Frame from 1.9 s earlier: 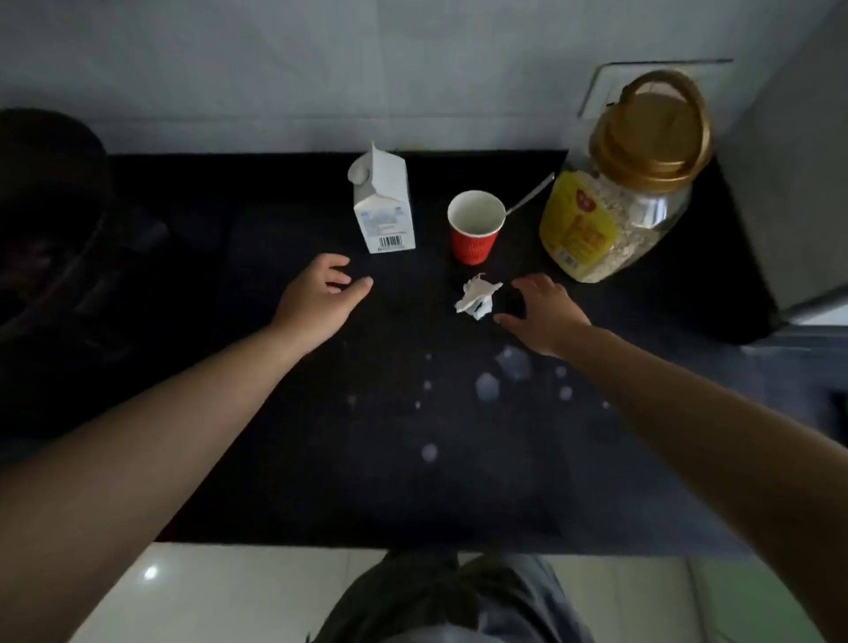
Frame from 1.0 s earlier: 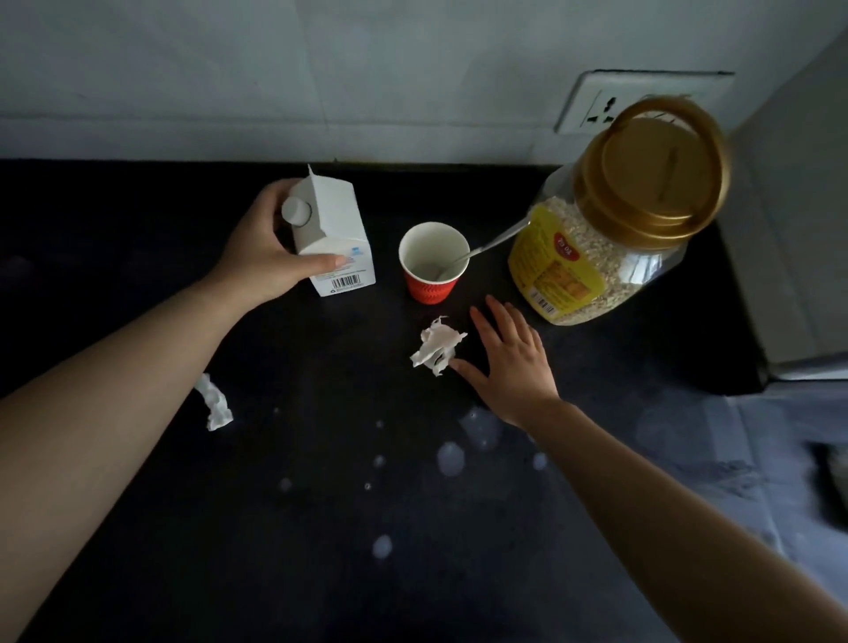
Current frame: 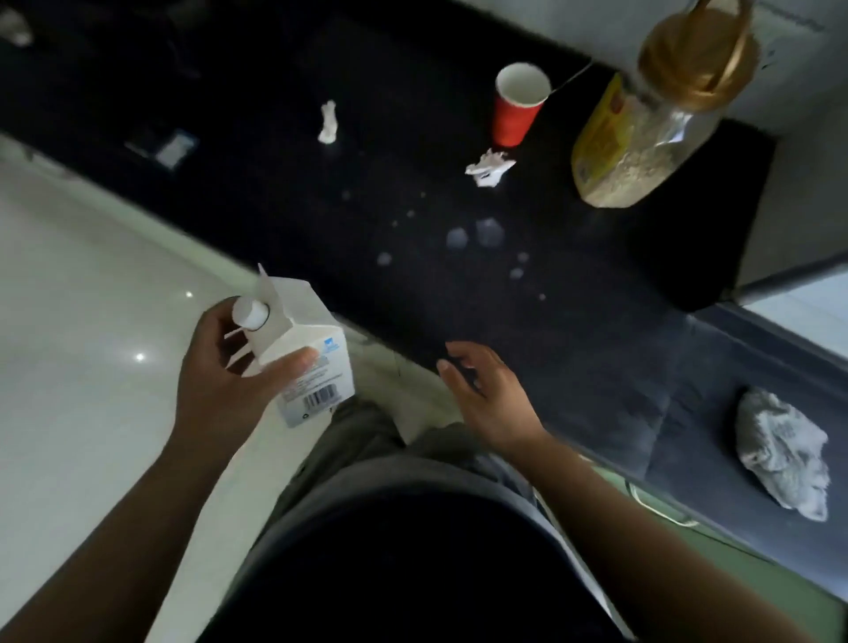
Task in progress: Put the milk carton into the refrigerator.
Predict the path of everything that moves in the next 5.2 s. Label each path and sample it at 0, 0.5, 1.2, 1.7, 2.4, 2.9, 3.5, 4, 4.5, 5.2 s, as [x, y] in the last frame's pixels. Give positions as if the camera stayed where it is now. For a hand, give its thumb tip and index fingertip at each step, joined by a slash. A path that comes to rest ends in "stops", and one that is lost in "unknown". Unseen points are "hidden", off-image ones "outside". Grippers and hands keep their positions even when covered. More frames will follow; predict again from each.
white milk carton: [299, 350] outside outside outside hidden hidden hidden hidden hidden outside
left hand: [315, 362]/[266, 303] outside outside outside unknown
right hand: [441, 362]/[444, 342] [181, 536]/[197, 507] outside outside unknown

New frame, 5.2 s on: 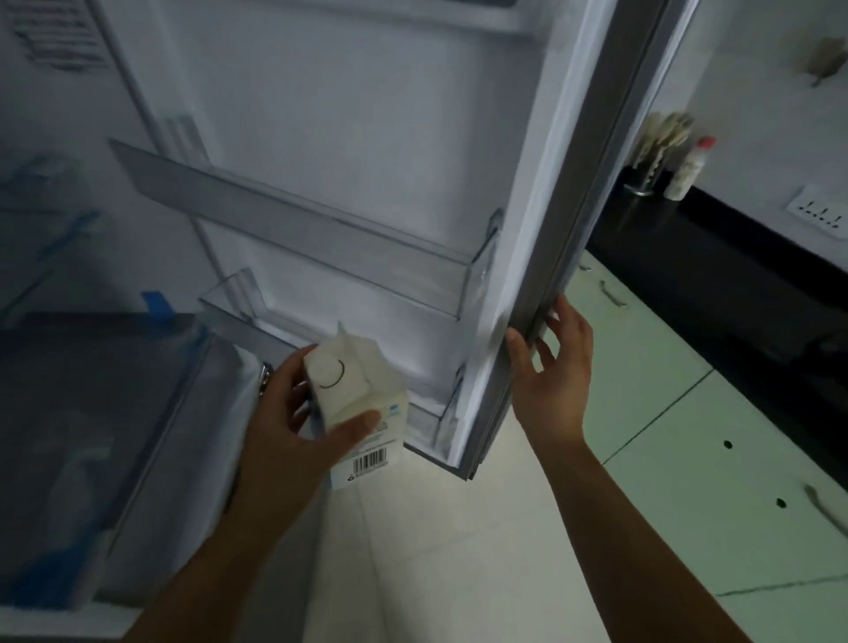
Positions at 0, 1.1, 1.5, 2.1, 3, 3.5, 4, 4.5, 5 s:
white milk carton: [359, 408] [427, 322] [333, 392] outside outside outside hidden hidden hidden
grey upper refrigerator door: [398, 212] [398, 175] [398, 175] [398, 175] [398, 175] [398, 175] [398, 175] [394, 101] [379, 100]
left hand: [371, 431]/[339, 359] [447, 323]/[384, 298] [350, 384]/[266, 373] outside outside outside [289, 145]/[287, 116] [351, 153]/[336, 165] [388, 181]/[380, 173]
right hand: [514, 332]/[557, 292] [477, 314]/[474, 292] [392, 315]/[384, 299] outside outside outside [361, 163]/[355, 117] [466, 180]/[467, 171] [495, 200]/[484, 166]

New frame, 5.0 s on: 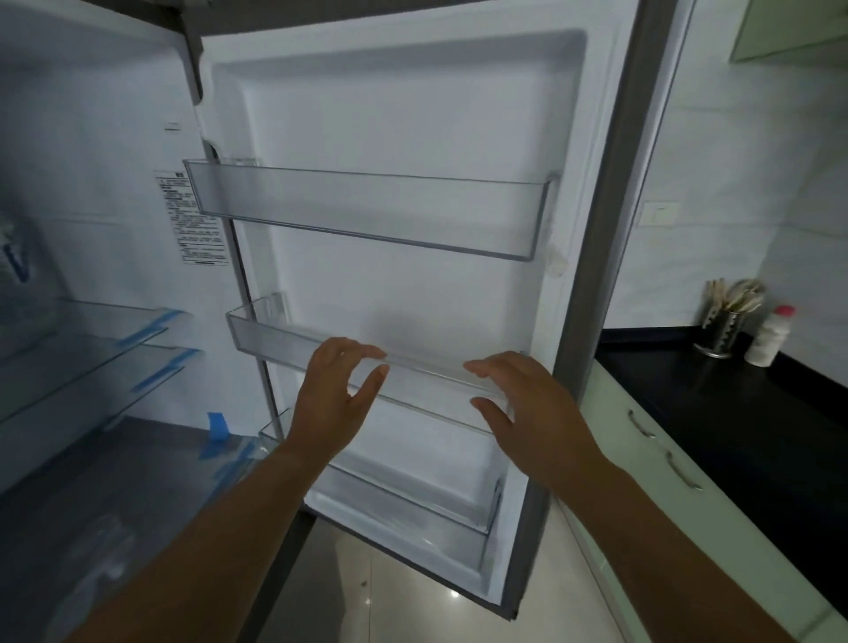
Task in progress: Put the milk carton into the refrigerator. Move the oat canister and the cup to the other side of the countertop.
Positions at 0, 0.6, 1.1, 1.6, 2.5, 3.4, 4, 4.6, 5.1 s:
grey upper refrigerator door: [404, 292] [364, 319] [307, 386] [101, 429] outside outside outside hidden hidden
left hand: [383, 367]/[383, 356] [344, 456]/[352, 422] [75, 640]/[161, 526] outside outside unknown
right hand: [469, 396]/[464, 363] [469, 501]/[507, 435] [286, 638]/[395, 530] outside outside outside unknown

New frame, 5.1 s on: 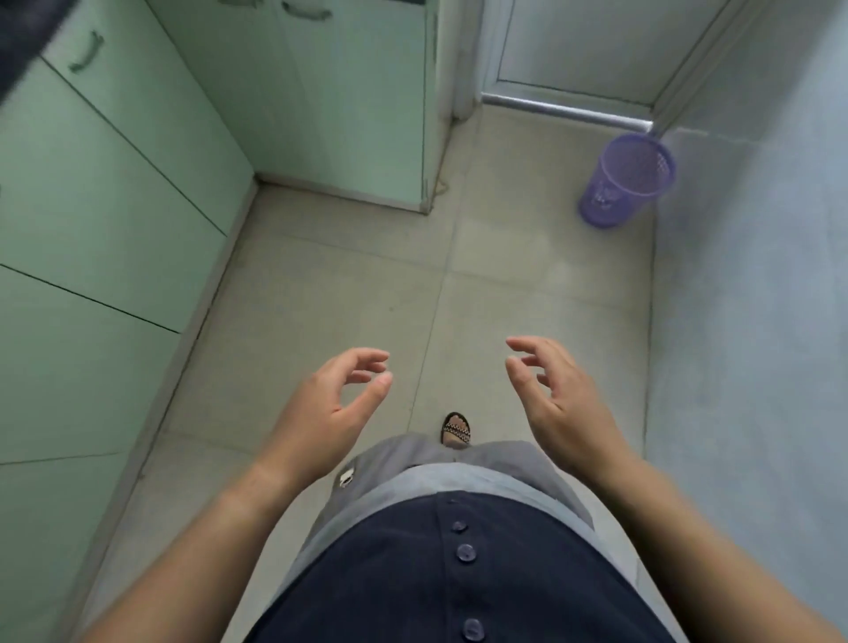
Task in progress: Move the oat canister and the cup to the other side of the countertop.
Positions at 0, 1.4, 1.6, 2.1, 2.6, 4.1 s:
left hand: [388, 376]/[393, 361] outside outside outside outside outside
right hand: [509, 358]/[501, 342] [34, 6]/[51, 29] outside outside outside outside

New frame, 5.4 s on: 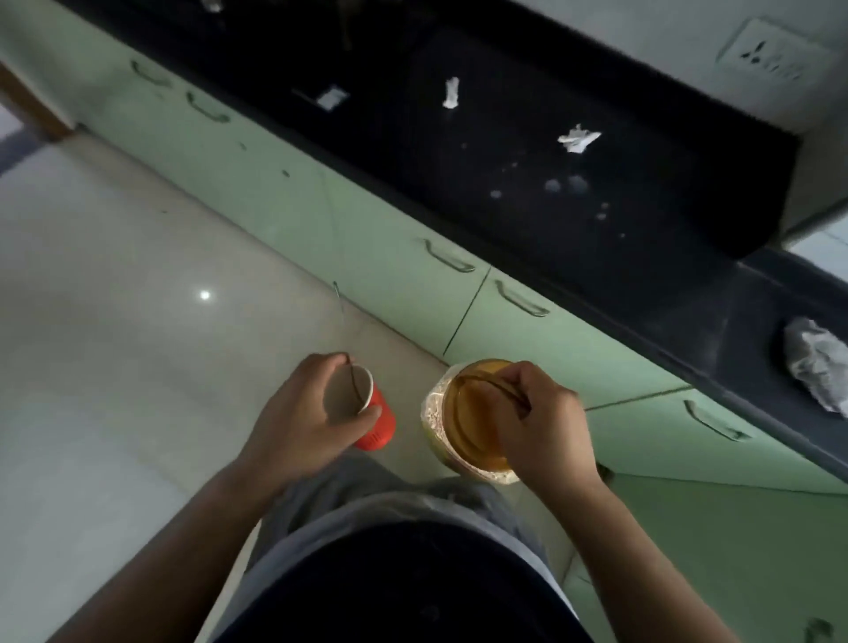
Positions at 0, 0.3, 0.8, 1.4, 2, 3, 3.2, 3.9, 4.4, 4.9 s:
oat canister with gold lid: [474, 422] [339, 383] [122, 281] [19, 103] outside outside outside outside outside outside
red paper cup: [364, 408] [210, 394] outside outside outside outside outside outside outside outside
metal spoon: [346, 338] [80, 312] outside outside outside outside outside outside outside outside
left hand: [380, 408]/[358, 354] [192, 381]/[173, 349] outside outside outside outside outside outside outside outside
right hand: [485, 386]/[488, 382] [276, 340]/[285, 343] outside outside outside outside outside outside outside outside

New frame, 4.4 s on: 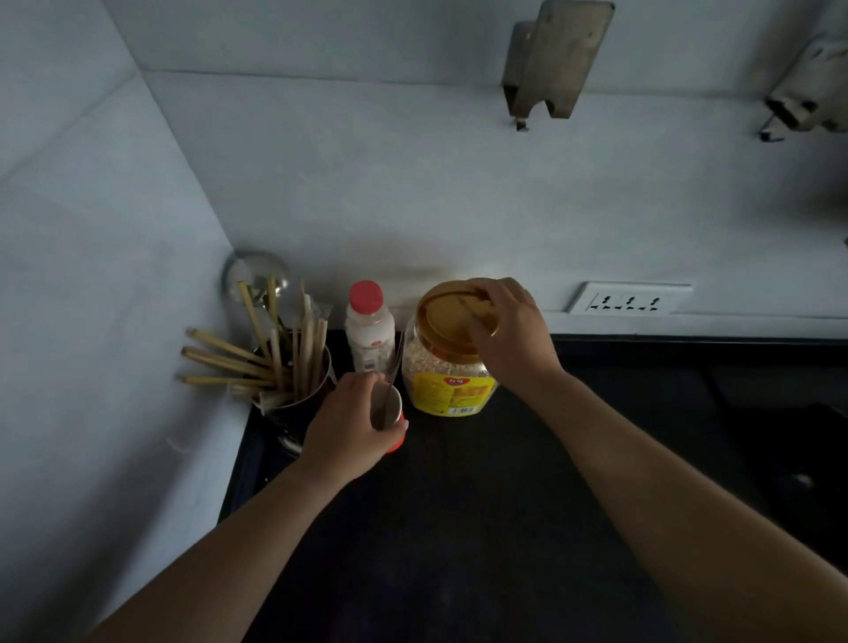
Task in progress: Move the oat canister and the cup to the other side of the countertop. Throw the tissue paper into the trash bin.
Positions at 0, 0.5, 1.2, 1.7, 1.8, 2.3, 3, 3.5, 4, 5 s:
metal spoon: [396, 366] [419, 392] [424, 420] [408, 417] [404, 416] [404, 407] [315, 354] hidden hidden hidden
left hand: [408, 419]/[384, 370] [418, 426]/[393, 381] [376, 485]/[350, 430] [358, 523]/[345, 477] [356, 524]/[344, 479] [355, 525]/[344, 477] [352, 525]/[344, 473] [354, 522]/[344, 480] outside outside
right hand: [468, 315]/[468, 283] [464, 483]/[483, 437] [422, 436]/[432, 405] [415, 412]/[415, 399] [415, 408]/[413, 397] [408, 393]/[403, 384] [320, 350]/[318, 348] [388, 445]/[398, 427] outside unknown

